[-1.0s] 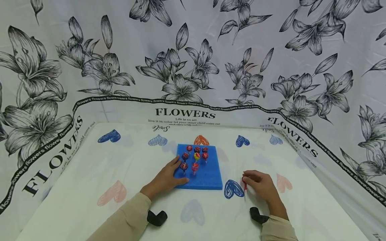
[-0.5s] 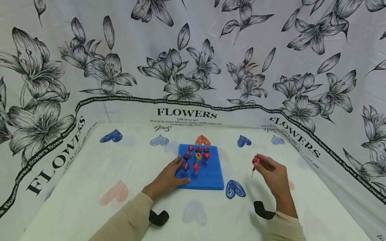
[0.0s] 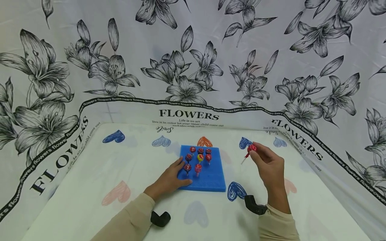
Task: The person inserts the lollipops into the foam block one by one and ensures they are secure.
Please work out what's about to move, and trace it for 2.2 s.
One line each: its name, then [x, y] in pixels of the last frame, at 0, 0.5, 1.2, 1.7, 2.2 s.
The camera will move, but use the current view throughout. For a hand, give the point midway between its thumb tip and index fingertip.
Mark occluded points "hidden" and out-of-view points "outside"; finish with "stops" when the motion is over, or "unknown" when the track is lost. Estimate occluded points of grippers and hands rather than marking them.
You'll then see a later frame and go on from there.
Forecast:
red lollipop: [250, 151] [234, 149] [216, 162] [213, 165] hidden
right hand: [249, 148] [232, 148] [212, 161] [209, 165] unknown

